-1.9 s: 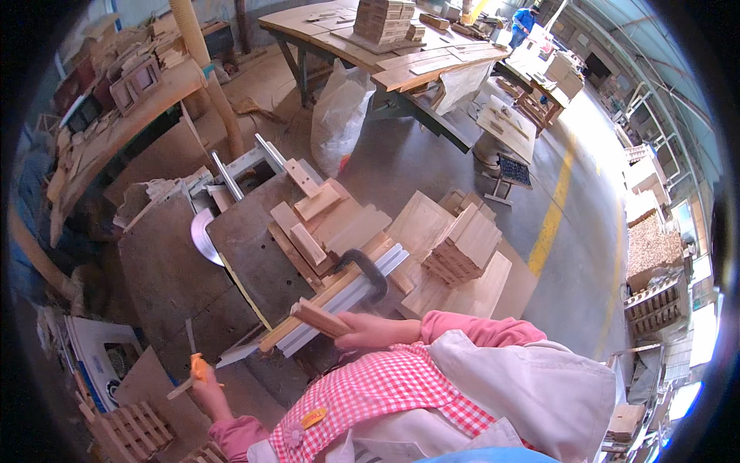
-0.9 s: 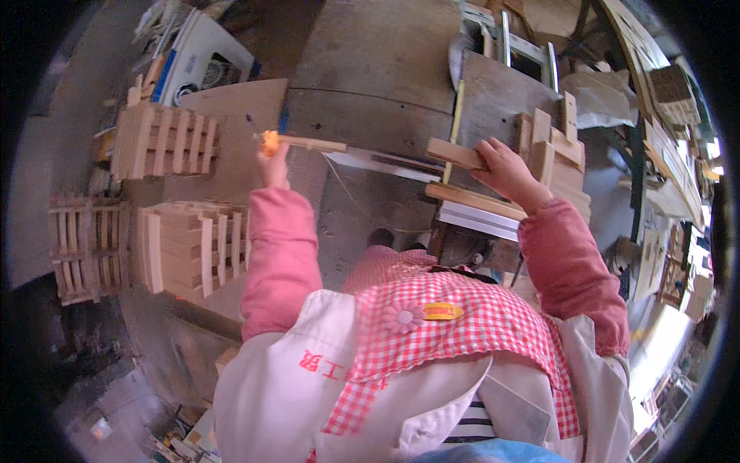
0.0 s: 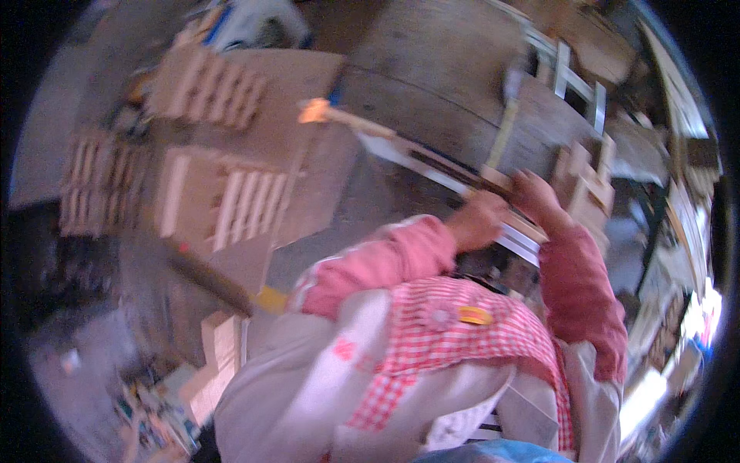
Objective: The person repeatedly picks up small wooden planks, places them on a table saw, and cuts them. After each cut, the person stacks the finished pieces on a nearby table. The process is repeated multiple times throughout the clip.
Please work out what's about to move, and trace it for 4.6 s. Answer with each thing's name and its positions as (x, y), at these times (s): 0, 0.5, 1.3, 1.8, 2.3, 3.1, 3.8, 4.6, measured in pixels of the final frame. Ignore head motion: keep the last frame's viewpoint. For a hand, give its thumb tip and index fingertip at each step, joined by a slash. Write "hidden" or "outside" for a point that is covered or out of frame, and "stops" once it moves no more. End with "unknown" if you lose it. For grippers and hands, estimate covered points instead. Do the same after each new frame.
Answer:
left hand: (497, 231)/(503, 220) (498, 236)/(504, 221) (498, 238)/(503, 220) (499, 231)/(502, 219) (486, 131)/(482, 126) (483, 138)/(479, 144) (494, 129)/(494, 122) (491, 128)/(489, 127)
right hand: (513, 193)/(516, 183) (512, 189)/(512, 184) (522, 171)/(521, 160) (523, 159)/(521, 152) (536, 153)/(519, 142) (581, 178)/(590, 172) (577, 179)/(584, 168) (569, 177)/(580, 166)

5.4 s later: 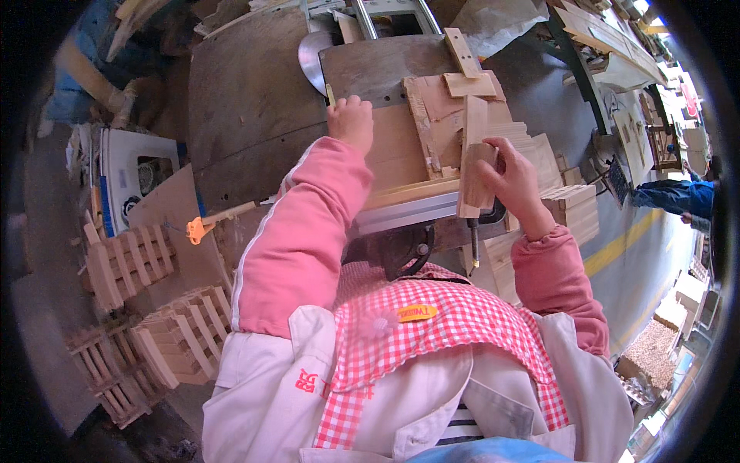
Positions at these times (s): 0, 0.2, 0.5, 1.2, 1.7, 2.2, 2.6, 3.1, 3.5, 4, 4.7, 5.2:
bundle of thin wooden slats: (388, 148) (388, 152) (381, 164) stops
single thin wooden slat: hidden (376, 116) (371, 109) (367, 153) (361, 206) (364, 223) (315, 202) (353, 123) (359, 128) (375, 125) hidden hidden
wooden push block with handle: (475, 166) (478, 158) (466, 134) (444, 182) (435, 184) (435, 184) (435, 184) (435, 184) (435, 184) (432, 181) (358, 154) (349, 155)
left hand: (368, 119)/(365, 112) (368, 121)/(365, 113) (357, 113)/(357, 108) (347, 168)/(346, 162) (340, 220)/(338, 213) (335, 238)/(337, 226) (322, 211)/(317, 200) (297, 155)/(302, 147) (321, 134)/(320, 131) (331, 132)/(329, 129) stops
right hand: (483, 162)/(488, 142) (479, 151)/(485, 134) (463, 133)/(471, 117) (425, 162)/(425, 150) (394, 184)/(390, 190) (393, 214)/(394, 220) (363, 212)/(366, 209) (367, 113)/(361, 110) (379, 120)/(375, 118) (442, 151)/(449, 116) (367, 142)/(380, 134) (359, 144)/(372, 135)

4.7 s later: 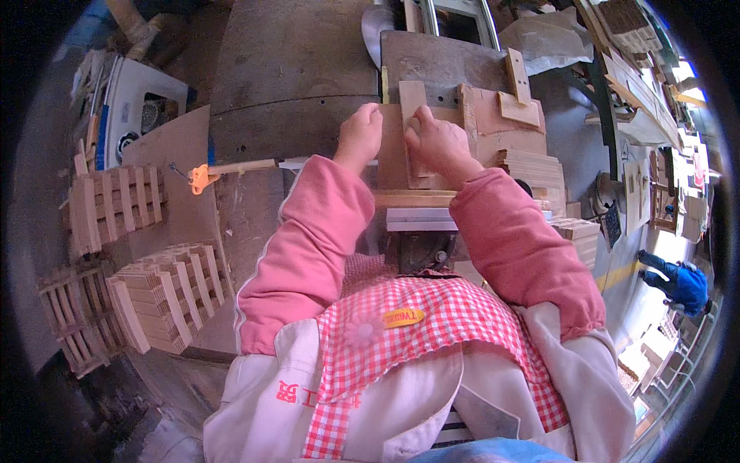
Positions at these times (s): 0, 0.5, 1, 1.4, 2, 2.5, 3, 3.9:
bundle of thin wooden slats: (419, 148) (419, 149) (422, 150) (421, 150) (422, 152) (420, 154) (420, 151) (419, 122)
wooden push block with handle: (417, 137) (408, 135) (410, 140) (409, 139) (409, 135) (408, 133) (407, 136) (407, 102)
sliding saw table with fence: (442, 119) (442, 119) (442, 119) (442, 119) (442, 119) (442, 119) (442, 119) (441, 92)
left hand: (378, 109)/(373, 105) (376, 111)/(374, 105) (374, 159)/(369, 153) (369, 168)/(369, 163) (375, 184)/(371, 191) (379, 191)/(370, 195) (381, 187)/(373, 189) (437, 214)/(446, 186)
right hand: (411, 127)/(424, 123) (403, 127)/(415, 122) (409, 128)/(415, 125) (406, 131)/(408, 120) (410, 144)/(416, 127) (407, 148)/(407, 132) (401, 145)/(418, 127) (400, 117)/(421, 102)

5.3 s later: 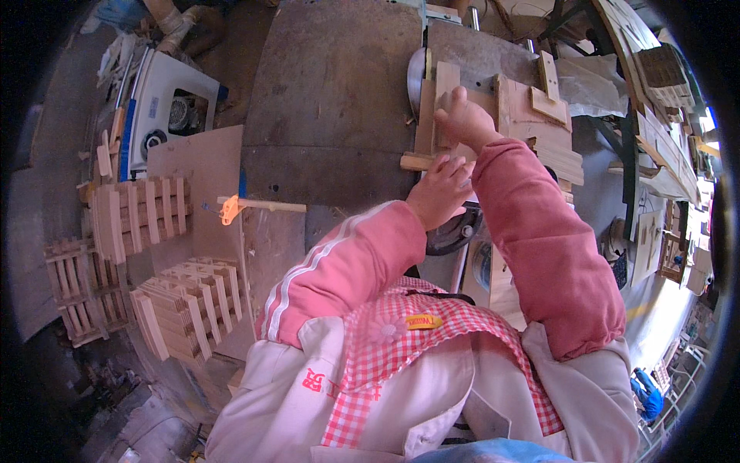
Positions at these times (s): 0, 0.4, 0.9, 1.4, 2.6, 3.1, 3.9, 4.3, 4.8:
bundle of thin wooden slats: (454, 120) (456, 106) (457, 90) (452, 146) (444, 227) (443, 220) (436, 225) (438, 231) (436, 238)
wooden push block with handle: (446, 109) (447, 93) (447, 82) (443, 133) (541, 232) (538, 241) stops
sliding saw table with fence: (476, 102) (477, 86) (476, 74) (479, 129) (476, 219) (469, 207) stops
left hand: (464, 211)/(478, 179) (466, 195)/(481, 162) (469, 179)/(481, 143) (458, 233)/(471, 204) (440, 289)/(450, 272) (429, 186)/(432, 171) (398, 194)/(385, 196) (409, 211)/(398, 209) (408, 224)/(396, 218)
right hand: (437, 112)/(458, 98) (439, 97)/(460, 83) (437, 82)/(458, 69) (433, 134)/(453, 119) (533, 225)/(547, 208) (517, 220)/(529, 200) (446, 200)/(447, 185) (448, 184)/(451, 178) (438, 220)/(437, 206)

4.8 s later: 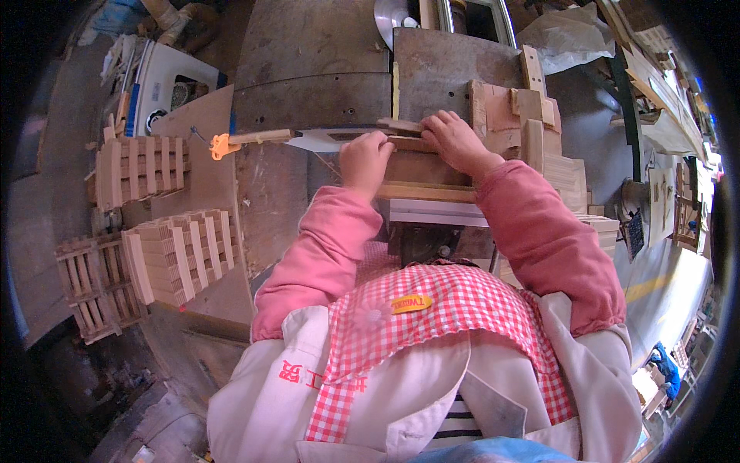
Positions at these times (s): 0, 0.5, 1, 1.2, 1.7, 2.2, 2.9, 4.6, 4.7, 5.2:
bundle of thin wooden slats: (425, 157) (421, 154) (415, 147) (415, 147) (430, 142) (201, 177) (152, 259) hidden hidden hidden
left hand: (394, 144)/(382, 142) (395, 159)/(379, 157) (374, 138)/(368, 131) (353, 122)/(373, 116) (411, 151)/(403, 130) (192, 225)/(189, 215) (151, 287)/(156, 291) (290, 168)/(282, 140) (400, 166)/(409, 142) (438, 177)/(444, 157)
right hand: (426, 139)/(423, 127) (426, 153)/(422, 131) (427, 163)/(422, 137) (430, 161)/(425, 133) (446, 155)/(439, 135) (460, 137)/(455, 124) (450, 166)/(448, 155) (448, 169)/(453, 151) (491, 185)/(498, 174) (592, 264)/(584, 270)

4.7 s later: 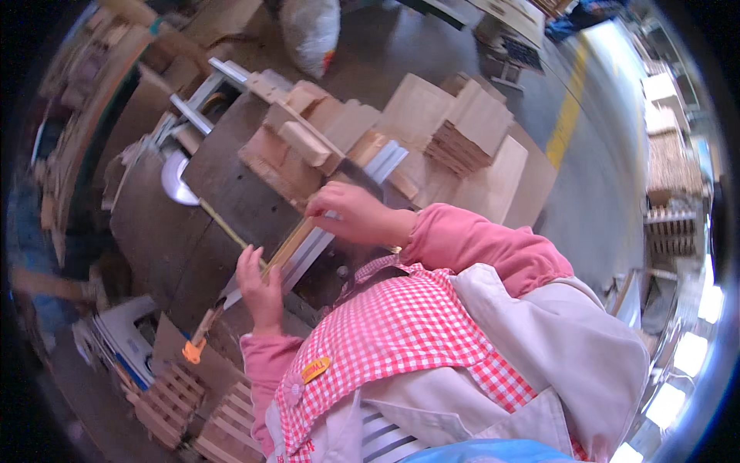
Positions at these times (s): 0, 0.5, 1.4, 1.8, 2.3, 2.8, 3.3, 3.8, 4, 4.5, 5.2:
bundle of thin wooden slats: (497, 131) (497, 131) (502, 130) (503, 133) (445, 138) (384, 177) (246, 266) (220, 300) (224, 259) (242, 262) (243, 255)
left hand: (273, 269)/(260, 251) (303, 244)/(292, 228) (304, 244)/(293, 228) (304, 244)/(293, 228) (308, 244)/(296, 228) (307, 239)/(298, 226) (301, 239)/(300, 210) (285, 260)/(281, 230) (283, 275)/(282, 260) (271, 306)/(273, 294) unknown
right hand: (316, 223)/(312, 211) (497, 133)/(500, 143) (492, 136)/(494, 145) (493, 143)/(505, 145) (463, 169)/(468, 146) (417, 200)/(410, 183) (333, 257)/(307, 225) (302, 262)/(281, 243) (279, 227)/(265, 213) (285, 226)/(277, 215) (275, 209)/(269, 205)

